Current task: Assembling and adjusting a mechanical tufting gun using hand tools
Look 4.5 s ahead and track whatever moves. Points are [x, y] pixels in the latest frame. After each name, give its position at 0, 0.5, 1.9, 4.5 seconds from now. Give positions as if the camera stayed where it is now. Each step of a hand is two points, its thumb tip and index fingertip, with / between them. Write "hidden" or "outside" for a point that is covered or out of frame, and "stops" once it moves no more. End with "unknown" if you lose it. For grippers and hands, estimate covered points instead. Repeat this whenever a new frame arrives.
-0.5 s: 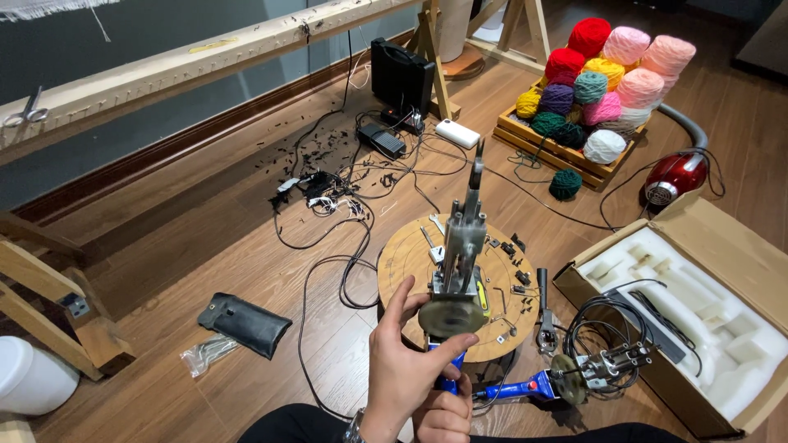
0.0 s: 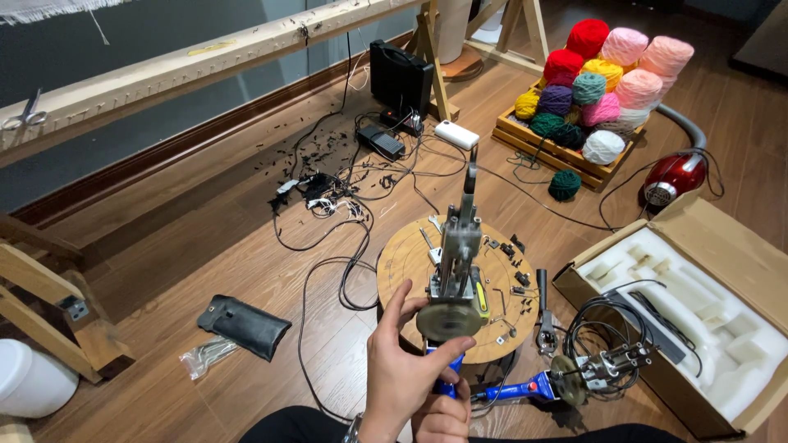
blue-handled tufting gun: [454, 289] [443, 279] [432, 235] [413, 291]
left hand: [467, 338]/[409, 279] [456, 328]/[399, 272] [452, 408]/[432, 395] [438, 338]/[389, 284]

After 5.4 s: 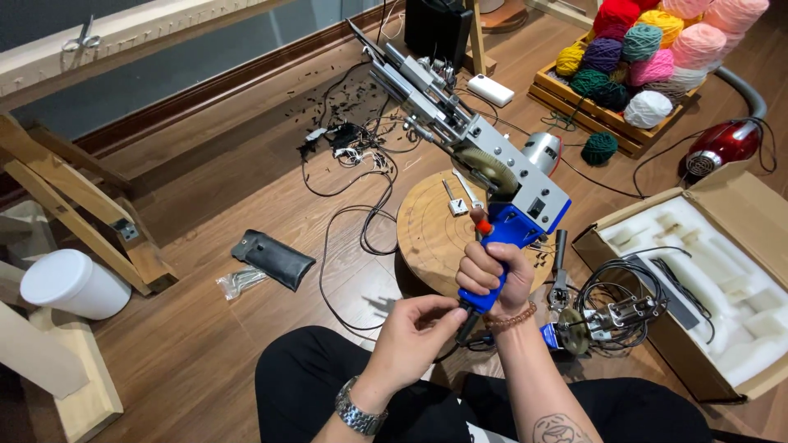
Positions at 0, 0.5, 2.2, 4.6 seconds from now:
blue-handled tufting gun: [499, 166] [506, 231] [435, 342] [450, 314]
left hand: [464, 315]/[466, 308] [433, 255]/[416, 224] [403, 353]/[452, 322] [409, 306]/[436, 263]
right hand: [490, 250]/[475, 216] [504, 311]/[487, 289] unknown

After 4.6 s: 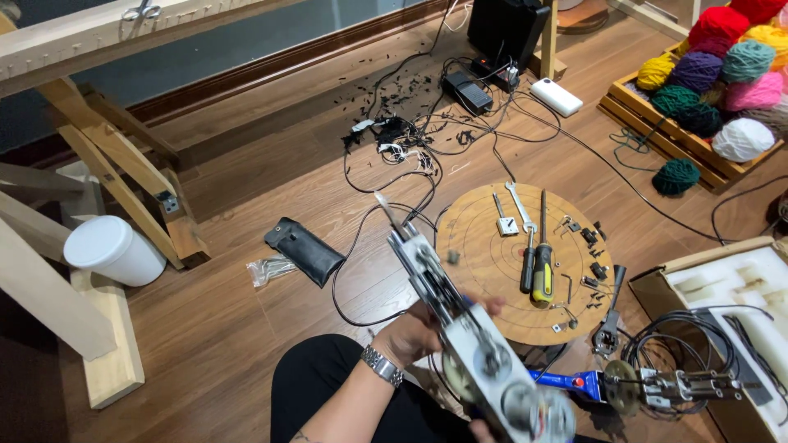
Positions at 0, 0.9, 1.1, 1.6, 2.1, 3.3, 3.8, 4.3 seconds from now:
blue-handled tufting gun: [480, 351] [455, 256] [456, 242] [478, 242] [483, 246] [487, 249] stops
left hand: [439, 350]/[477, 302] [444, 249]/[430, 220] [474, 252]/[459, 214] [482, 260]/[481, 226] [466, 264]/[474, 234] [482, 268]/[488, 216] [528, 236]/[532, 197] [497, 239]/[505, 201]
right hand: [482, 418]/[503, 377] [465, 306]/[473, 287] [482, 303]/[491, 277] [532, 261]/[540, 237] [540, 217]/[530, 207] [539, 229]/[537, 224] stops

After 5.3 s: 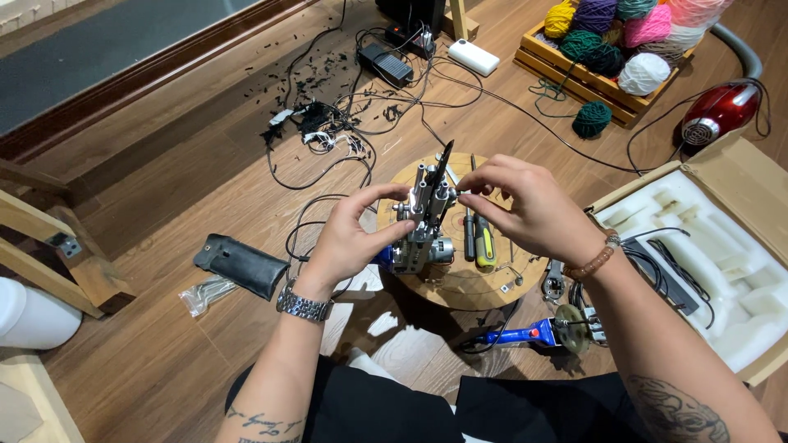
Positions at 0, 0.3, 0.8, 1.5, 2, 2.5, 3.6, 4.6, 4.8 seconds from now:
small metal nut: [459, 197] [459, 199] [459, 198] [462, 193] [491, 232] [480, 287] [482, 287] hidden hidden
left hand: [412, 228]/[410, 189] [407, 234]/[400, 194] [395, 282]/[384, 228] [391, 274]/[389, 237] [392, 274]/[392, 236] [402, 280]/[389, 236] [405, 276]/[394, 236] stops
right hand: [466, 198]/[458, 190] [468, 206]/[461, 189] [465, 201]/[459, 181] [471, 196]/[462, 192] [491, 246]/[485, 235] [480, 296]/[481, 296] [481, 294]/[477, 283] [488, 223]/[490, 199] [453, 224]/[457, 162]

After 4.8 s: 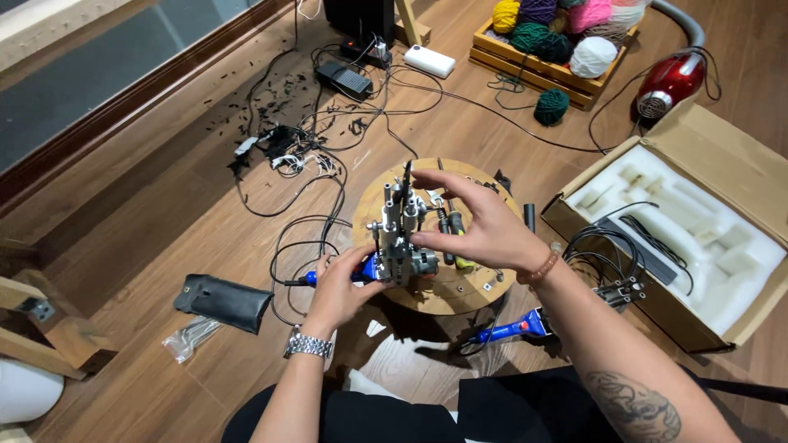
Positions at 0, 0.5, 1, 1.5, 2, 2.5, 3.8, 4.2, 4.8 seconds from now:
small metal spacer: hidden hidden hidden hidden [431, 208] [441, 206] [450, 197] [458, 187] hidden
right hand: [419, 236]/[414, 175] [404, 234]/[394, 196] [428, 223]/[415, 203] [427, 222]/[414, 198] [432, 222]/[422, 203] [442, 221]/[433, 199] [456, 210]/[451, 189] [461, 199]/[463, 178] [427, 203]/[428, 198]

